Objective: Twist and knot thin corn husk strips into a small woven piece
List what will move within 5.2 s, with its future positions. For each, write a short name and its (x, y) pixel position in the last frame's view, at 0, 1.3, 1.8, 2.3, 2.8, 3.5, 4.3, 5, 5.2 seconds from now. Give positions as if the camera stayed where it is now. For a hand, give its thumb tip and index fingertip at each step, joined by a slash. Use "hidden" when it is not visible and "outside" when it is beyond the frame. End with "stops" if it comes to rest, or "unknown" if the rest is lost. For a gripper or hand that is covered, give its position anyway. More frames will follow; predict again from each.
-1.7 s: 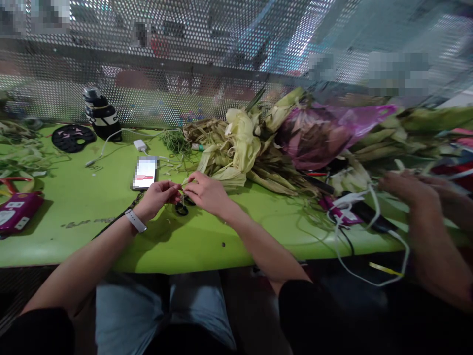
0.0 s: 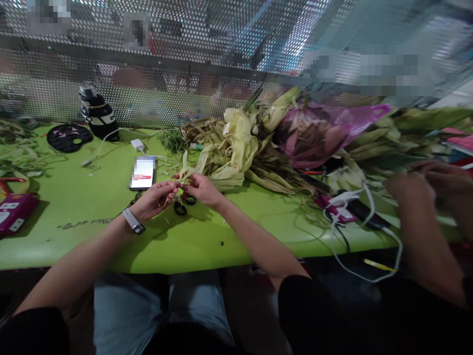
small woven corn husk piece: (181, 183) (178, 191) (180, 188) (183, 190) (183, 190) (184, 192) (178, 189) (174, 202) (176, 195)
left hand: (177, 187)/(177, 186) (178, 184)/(178, 186) (178, 185)/(179, 186) (185, 194)/(186, 191) (181, 191)/(179, 189) (178, 185)/(172, 186) (176, 189)/(175, 185) (182, 203)/(182, 201) (180, 195)/(177, 195)
right hand: (177, 187)/(177, 179) (176, 195)/(177, 193) (182, 187)/(181, 189) (183, 185)/(186, 188) (185, 175)/(187, 186) (181, 180)/(183, 175) (183, 182)/(180, 178) (179, 192)/(174, 190) (188, 192)/(178, 186)

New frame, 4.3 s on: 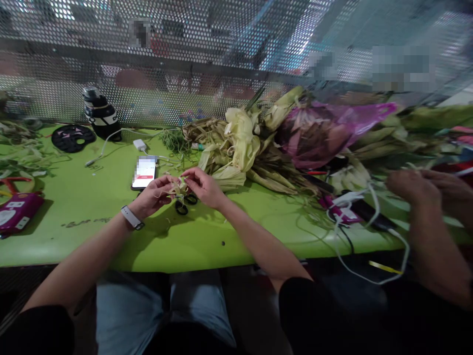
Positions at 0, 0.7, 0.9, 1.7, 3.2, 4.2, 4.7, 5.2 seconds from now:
small woven corn husk piece: (180, 188) (175, 201) (178, 194) (176, 197) (176, 199) (176, 192) stops
left hand: (178, 188)/(177, 184) (183, 203)/(184, 200) (181, 194)/(179, 195) (180, 192)/(178, 192) (183, 190)/(180, 189) (178, 195)/(178, 186) (176, 193)/(177, 186) (176, 192)/(174, 186)
right hand: (184, 181)/(182, 178) (180, 192)/(176, 189) (190, 191)/(180, 185) (187, 195)/(186, 194) (179, 195)/(180, 191) (182, 191)/(183, 191) stops

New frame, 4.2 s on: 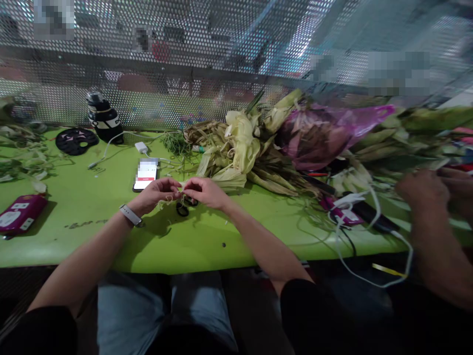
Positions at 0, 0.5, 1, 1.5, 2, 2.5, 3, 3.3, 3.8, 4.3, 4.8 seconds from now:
left hand: (179, 197)/(179, 188) (177, 195)/(178, 188) (177, 193)/(175, 188) (183, 193)/(180, 190) (179, 189)/(182, 187) (181, 196)/(189, 191) (181, 188)/(180, 187) stops

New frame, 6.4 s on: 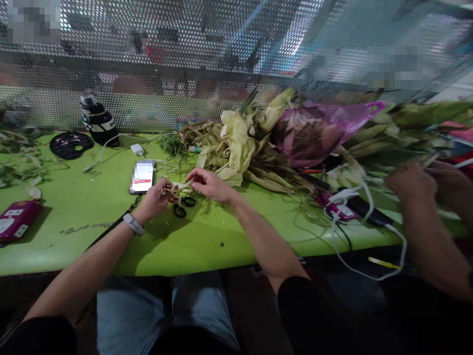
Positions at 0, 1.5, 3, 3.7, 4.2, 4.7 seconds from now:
small woven corn husk piece: (178, 187) (177, 190) (179, 191) (174, 192) (172, 192) (175, 197)
left hand: (178, 190)/(172, 192) (174, 185)/(182, 199) (175, 187)/(175, 197) (169, 185)/(168, 189) (168, 185)/(166, 189) (176, 199)/(176, 195)
right hand: (190, 186)/(186, 183) (181, 188)/(182, 191) (183, 182)/(188, 187) (182, 191)/(183, 195) (179, 197)/(180, 199) (182, 193)/(185, 195)

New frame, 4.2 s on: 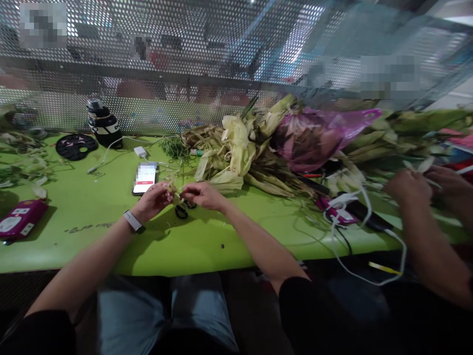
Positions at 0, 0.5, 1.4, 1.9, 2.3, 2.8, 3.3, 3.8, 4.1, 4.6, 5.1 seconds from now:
small woven corn husk piece: (175, 193) (178, 198) (179, 200) (181, 198) (179, 195) (180, 198) (181, 202) (179, 197) (180, 199) (180, 197) (177, 196)
left hand: (171, 186)/(169, 191) (179, 200)/(178, 196) (181, 196)/(182, 191) (181, 196)/(174, 190) (179, 194)/(177, 190) (183, 197)/(179, 195) (186, 202)/(182, 201) (180, 196)/(178, 195) (180, 195)/(178, 195) (180, 195)/(178, 189) (179, 194)/(177, 189)

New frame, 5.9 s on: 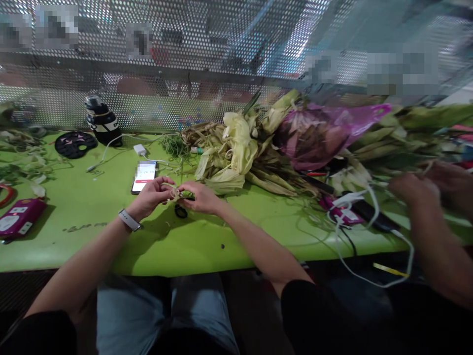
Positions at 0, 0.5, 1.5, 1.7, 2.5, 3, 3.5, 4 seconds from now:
left hand: (176, 193)/(173, 185) (176, 193)/(171, 185) (174, 191)/(175, 187) (175, 193)/(177, 189) (175, 193)/(178, 181) (172, 188)/(171, 182) (173, 181)/(171, 196) (177, 184)/(172, 195)
right hand: (180, 202)/(176, 195) (181, 200)/(178, 197) (182, 186)/(179, 184) (180, 189)/(176, 186) (184, 188)/(181, 187) (188, 184)/(186, 184) (183, 188)/(180, 187) (183, 190)/(179, 189)

